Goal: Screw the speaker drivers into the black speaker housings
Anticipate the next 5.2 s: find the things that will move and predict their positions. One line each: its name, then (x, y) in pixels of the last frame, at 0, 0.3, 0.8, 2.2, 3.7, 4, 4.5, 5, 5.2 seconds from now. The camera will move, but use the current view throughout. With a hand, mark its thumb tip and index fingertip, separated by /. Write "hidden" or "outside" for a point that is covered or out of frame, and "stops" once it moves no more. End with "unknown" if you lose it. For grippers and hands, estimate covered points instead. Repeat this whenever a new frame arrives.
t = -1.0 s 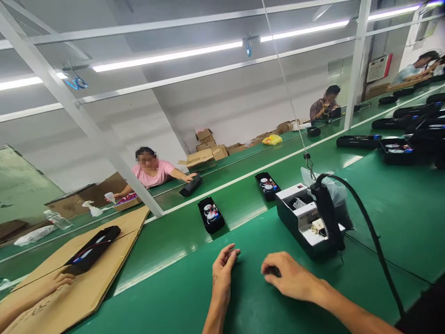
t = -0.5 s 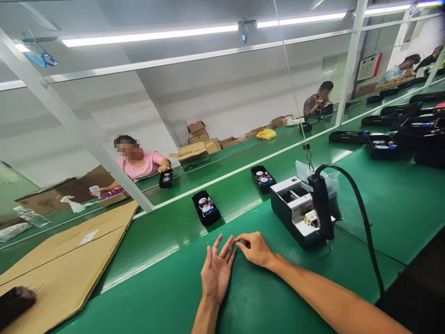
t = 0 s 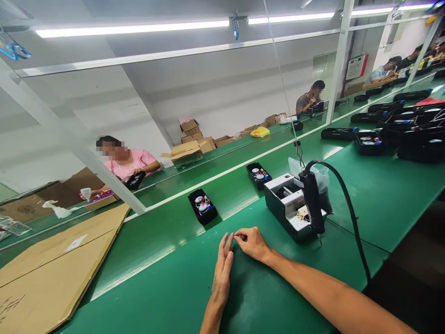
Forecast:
left hand: (229, 252)/(227, 235) (226, 250)/(228, 235) (218, 249)/(224, 234) (216, 248)/(225, 233) (211, 247)/(222, 233) stops

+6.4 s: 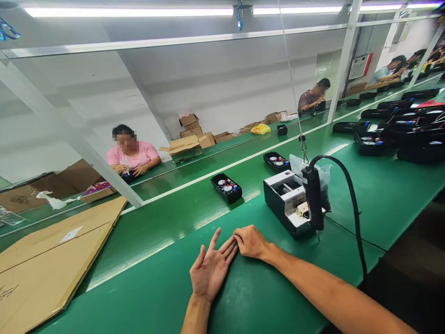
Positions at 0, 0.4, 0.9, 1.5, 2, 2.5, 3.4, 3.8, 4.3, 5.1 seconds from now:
left hand: (203, 242)/(222, 228) (202, 242)/(221, 226) (203, 242)/(223, 227) (202, 243)/(217, 227) (203, 243)/(219, 226) (204, 242)/(220, 227) (211, 244)/(220, 229) (210, 244)/(220, 230) (210, 243)/(220, 229) (226, 252)/(228, 231)
right hand: (236, 238)/(234, 239) (237, 235)/(233, 239) (238, 238)/(236, 240) (234, 236)/(230, 237) (236, 237)/(234, 238) (237, 235)/(233, 235) (237, 236)/(236, 237) (238, 232)/(235, 234) (238, 229)/(234, 230) (235, 234)/(233, 235)

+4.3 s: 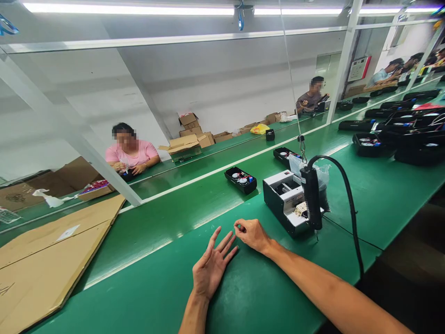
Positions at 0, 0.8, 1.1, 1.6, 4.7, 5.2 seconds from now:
black speaker housing with drivers: hidden hidden hidden hidden outside (193, 293)
left hand: (209, 242)/(219, 228) (225, 250)/(227, 230) (222, 249)/(226, 229) (215, 245)/(223, 228) outside (234, 275)/(229, 253)
right hand: (237, 228)/(233, 229) (234, 233)/(232, 234) (236, 233)/(234, 234) (238, 230)/(235, 231) (224, 254)/(225, 258) (231, 241)/(231, 243)

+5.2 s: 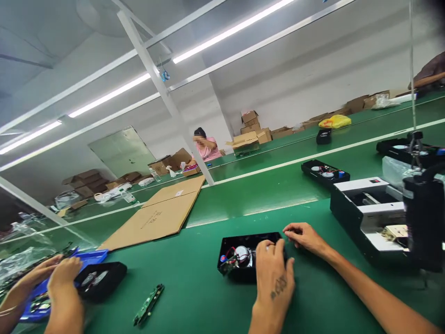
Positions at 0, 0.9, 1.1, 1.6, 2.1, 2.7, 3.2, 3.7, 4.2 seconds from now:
black speaker housing with drivers: (249, 258) (282, 259) (297, 262) (300, 265) (300, 266) (291, 251) (290, 252) (289, 250) (294, 256)
left hand: (285, 263)/(282, 242) (264, 283)/(255, 245) (279, 289)/(268, 250) (277, 288)/(282, 266) (278, 285)/(286, 268) (282, 265)/(272, 255) (284, 263)/(272, 257) (284, 263)/(272, 258) (284, 272)/(281, 269)
right hand: (284, 233)/(283, 235) (274, 276)/(268, 263) (283, 278)/(281, 268) (299, 270)/(293, 280) (308, 280)/(292, 276) (289, 269)/(279, 252) (288, 268)/(281, 252) (284, 265)/(277, 251) (289, 273)/(277, 258)

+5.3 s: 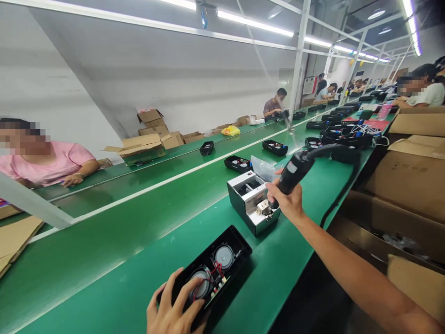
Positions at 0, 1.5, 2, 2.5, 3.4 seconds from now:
black speaker housing with drivers: (209, 278) hidden (210, 269) (210, 272) (207, 275)
black corded electric screwdriver: (292, 176) (205, 270) (278, 187) (272, 197) (250, 225)
right hand: (268, 183)/(274, 175) (162, 319)/(182, 312) (247, 196)/(253, 184) (252, 204)/(254, 190) (224, 239)/(227, 224)

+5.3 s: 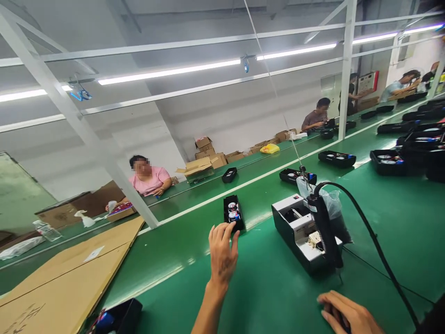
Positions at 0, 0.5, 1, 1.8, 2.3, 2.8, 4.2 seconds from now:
black speaker housing with drivers: (115, 321) (115, 321) (203, 324) (253, 304) (254, 310) (257, 308) (253, 300)

